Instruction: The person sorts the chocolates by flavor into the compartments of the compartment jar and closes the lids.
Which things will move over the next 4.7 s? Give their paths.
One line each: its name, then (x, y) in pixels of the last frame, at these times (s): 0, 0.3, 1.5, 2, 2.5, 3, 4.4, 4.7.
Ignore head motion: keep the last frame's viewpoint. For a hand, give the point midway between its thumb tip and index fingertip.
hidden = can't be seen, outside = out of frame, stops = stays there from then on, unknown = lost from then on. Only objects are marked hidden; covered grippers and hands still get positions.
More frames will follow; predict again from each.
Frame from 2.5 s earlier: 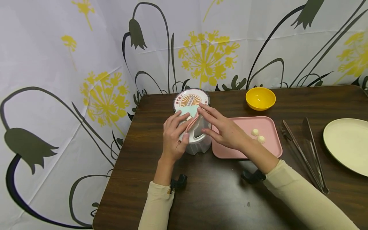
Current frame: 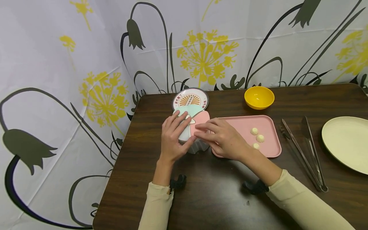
left hand: (186, 127) (185, 128) (187, 133) (186, 133) (188, 132) (188, 130) (176, 124) (175, 125)
right hand: (193, 136) (193, 134) (197, 128) (198, 128) (200, 125) stops

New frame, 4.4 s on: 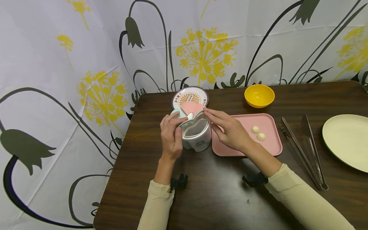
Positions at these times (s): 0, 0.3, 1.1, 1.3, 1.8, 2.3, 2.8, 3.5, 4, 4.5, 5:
metal tongs: (307, 149) (307, 149) (307, 149) (307, 149) (307, 149) (307, 149) (307, 149) (306, 147) (306, 148) (300, 139) (273, 140)
right hand: (200, 120) (199, 122) (201, 124) (202, 125) (204, 126) (212, 127) (272, 124) (296, 142) (299, 143) (293, 139) (268, 140)

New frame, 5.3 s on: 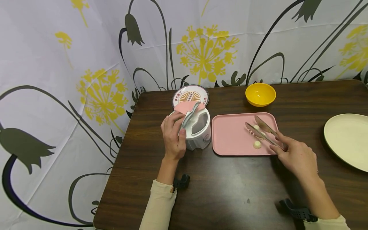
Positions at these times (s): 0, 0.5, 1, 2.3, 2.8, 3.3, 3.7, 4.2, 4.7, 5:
metal tongs: (271, 137) (273, 137) (273, 134) (220, 128) (219, 129) (224, 128) (254, 128) (281, 136) (281, 144) (280, 144)
round white chocolate: (256, 128) (259, 127) (259, 125) (202, 118) hidden hidden hidden hidden hidden hidden
right hand: (266, 139) (265, 139) (266, 136) (219, 132) (218, 132) (224, 131) (249, 132) (276, 138) (276, 145) (275, 145)

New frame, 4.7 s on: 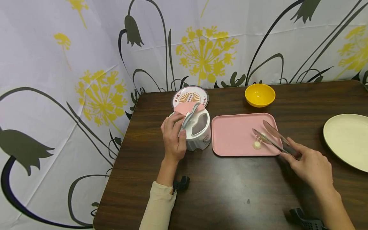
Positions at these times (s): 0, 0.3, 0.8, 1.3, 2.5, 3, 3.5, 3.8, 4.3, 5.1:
metal tongs: (281, 144) (280, 144) (280, 144) (280, 144) (293, 152) (292, 152) (280, 138) (259, 131) (226, 127) (216, 129)
round white chocolate: (263, 135) (263, 135) (264, 134) (265, 134) (278, 147) (277, 146) (264, 131) (242, 124) (212, 120) (206, 118)
right hand: (276, 145) (275, 146) (274, 146) (275, 145) (286, 153) (286, 153) (275, 143) (256, 136) (225, 131) (214, 135)

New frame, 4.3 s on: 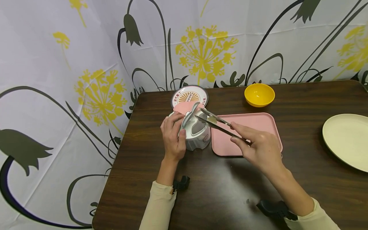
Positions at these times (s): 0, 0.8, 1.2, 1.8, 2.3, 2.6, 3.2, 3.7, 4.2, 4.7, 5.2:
metal tongs: (225, 127) (215, 129) (216, 130) (218, 133) (221, 133) (219, 137) (218, 136) (218, 135) (220, 137) (249, 134) (277, 145)
round white chocolate: (212, 120) (206, 117) (206, 118) (201, 124) (201, 124) (201, 124) (201, 125) hidden hidden hidden hidden
right hand: (224, 131) (213, 135) (213, 135) (215, 138) (219, 140) (218, 141) (216, 137) (216, 136) (219, 138) (247, 138) (272, 149)

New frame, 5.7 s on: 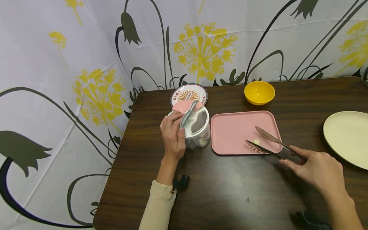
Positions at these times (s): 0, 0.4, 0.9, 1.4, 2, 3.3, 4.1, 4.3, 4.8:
metal tongs: (281, 150) (281, 150) (283, 147) (272, 137) (233, 126) (233, 126) (300, 134) (308, 137) (310, 144)
round white chocolate: (256, 142) (256, 142) (259, 138) (244, 124) (205, 115) hidden hidden hidden hidden
right hand: (277, 152) (277, 153) (279, 150) (271, 141) (231, 130) (231, 131) (292, 136) (302, 140) (304, 145)

